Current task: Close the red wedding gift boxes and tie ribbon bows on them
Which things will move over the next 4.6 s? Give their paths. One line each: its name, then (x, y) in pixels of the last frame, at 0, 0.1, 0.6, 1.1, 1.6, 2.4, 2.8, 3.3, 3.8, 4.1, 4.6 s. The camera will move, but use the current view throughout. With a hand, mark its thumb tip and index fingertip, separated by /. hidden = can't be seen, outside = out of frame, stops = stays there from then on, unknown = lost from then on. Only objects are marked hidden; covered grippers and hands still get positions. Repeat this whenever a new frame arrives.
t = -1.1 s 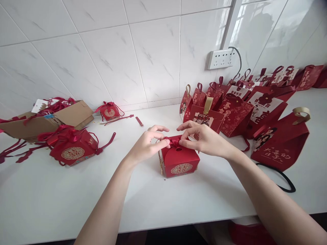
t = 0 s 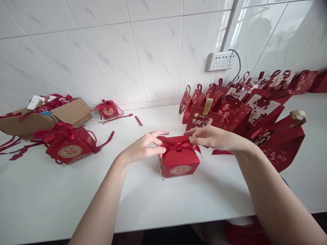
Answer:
red gift box with gold emblem and ribbon bow: (178, 157) (178, 157) (178, 157) (178, 158) (178, 157) (179, 158) (179, 157) (179, 157) (166, 178) (164, 144) (172, 130)
left hand: (167, 150)/(162, 159) (168, 150)/(164, 158) (172, 150)/(163, 150) (167, 150)/(163, 153) (160, 148)/(163, 152) (159, 150)/(160, 153) (157, 136)/(153, 138) (156, 129)/(150, 127) (171, 164)/(167, 156) (164, 137)/(161, 128) (161, 134)/(154, 126)
right hand: (189, 143)/(191, 150) (189, 148)/(192, 150) (184, 149)/(186, 143) (192, 148)/(189, 152) (194, 146)/(191, 150) (198, 147)/(195, 149) (192, 127)/(183, 130) (186, 139)/(188, 144) (191, 202)/(167, 138) (178, 161)/(170, 122) (179, 144)/(178, 114)

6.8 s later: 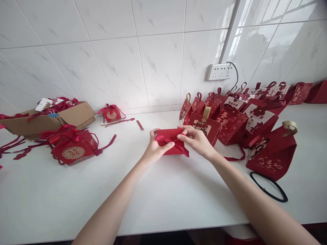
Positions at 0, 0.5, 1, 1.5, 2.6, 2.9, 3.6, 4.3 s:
red gift box with gold emblem and ribbon bow: (171, 142) (172, 143) (174, 143) (174, 142) (174, 142) (174, 142) (175, 146) (178, 130)
left hand: (174, 142)/(161, 130) (163, 132)/(154, 130) (164, 135)/(157, 142) (162, 136)/(158, 144) (159, 135)/(156, 144) (159, 135)/(157, 144) (166, 133)/(166, 142) (168, 139)/(170, 151)
right hand: (177, 135)/(182, 140) (178, 133)/(184, 138) (180, 131)/(187, 137) (181, 130)/(186, 137) (183, 129)/(186, 136) (182, 130)/(184, 135) (178, 154)/(181, 120) (176, 144)/(189, 112)

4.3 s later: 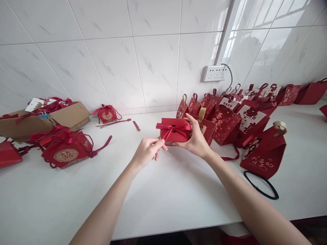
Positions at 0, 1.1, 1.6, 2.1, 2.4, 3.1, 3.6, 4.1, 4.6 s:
red gift box with gold emblem and ribbon bow: (174, 131) (165, 140) (165, 140) (163, 142) (165, 143) (163, 143) stops
left hand: (165, 140)/(166, 152) (164, 141)/(151, 126) (166, 141)/(153, 129) (165, 141)/(154, 131) (166, 142)/(155, 132) (166, 142)/(155, 134) (166, 141)/(154, 133) (165, 140)/(153, 133) (160, 138)/(157, 132)
right hand: (172, 145)/(185, 113) (168, 155)/(172, 123) (167, 155)/(174, 121) (175, 135)/(178, 140) (174, 133)/(177, 139) (174, 150)/(176, 151) (176, 158)/(186, 157) (178, 151)/(185, 153) (174, 134)/(179, 141)

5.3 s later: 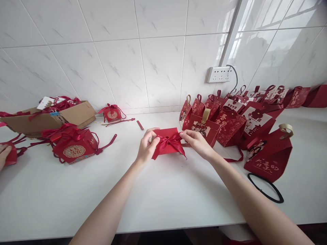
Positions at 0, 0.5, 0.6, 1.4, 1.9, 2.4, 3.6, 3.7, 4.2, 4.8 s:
left hand: (158, 137)/(155, 143) (153, 136)/(152, 144) (153, 136)/(152, 144) (164, 138)/(155, 128) (168, 141)/(155, 131) (167, 139)/(156, 129) (167, 140)/(156, 133) (167, 140)/(156, 133) (169, 141)/(158, 133) (172, 143)/(161, 133)
right hand: (179, 133)/(181, 140) (179, 136)/(179, 141) (179, 136)/(178, 141) (176, 136)/(177, 141) (159, 161)/(164, 172) (159, 159)/(160, 168) (157, 169)/(157, 176) (157, 170)/(156, 178) (172, 148)/(175, 150) (176, 137)/(179, 140)

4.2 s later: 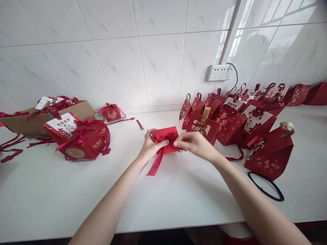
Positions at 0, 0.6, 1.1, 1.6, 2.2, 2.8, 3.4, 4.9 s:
red gift box with gold emblem and ribbon bow: (166, 140) (170, 143) (168, 142) (170, 142) stops
left hand: (168, 141)/(157, 132) (171, 142)/(160, 132) (170, 140)/(160, 132) (170, 142)/(169, 141) (171, 145)/(170, 144) (170, 144)/(169, 145) (169, 144)/(168, 146) (166, 145)/(166, 139)
right hand: (171, 148)/(174, 149) (175, 136)/(178, 139) (176, 136)/(181, 141) (176, 132)/(178, 139) (177, 133)/(179, 133) (178, 141)/(177, 144) (180, 141)/(178, 138) (176, 138)/(176, 139)

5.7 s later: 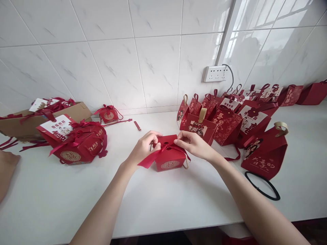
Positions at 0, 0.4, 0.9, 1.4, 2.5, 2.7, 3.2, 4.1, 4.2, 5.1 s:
red gift box with gold emblem and ribbon bow: (170, 153) (169, 156) (168, 158) (171, 157) (170, 162) (170, 162) (170, 162) (167, 162) (167, 162) (168, 149)
left hand: (159, 143)/(154, 147) (163, 145)/(157, 148) (165, 145)/(161, 148) (159, 144)/(159, 147) (162, 145)/(160, 145) (162, 144)/(161, 145) (162, 148)/(163, 149) (162, 187)/(168, 181) (166, 191)/(169, 183) (168, 149)/(152, 133)
right hand: (173, 140)/(179, 145) (174, 140)/(177, 145) (173, 142)/(180, 148) (176, 140)/(180, 147) (174, 137)/(180, 146) (173, 138)/(179, 146) (175, 138)/(185, 151) (172, 144)/(178, 153) (172, 141)/(174, 150) (175, 134)/(179, 142)

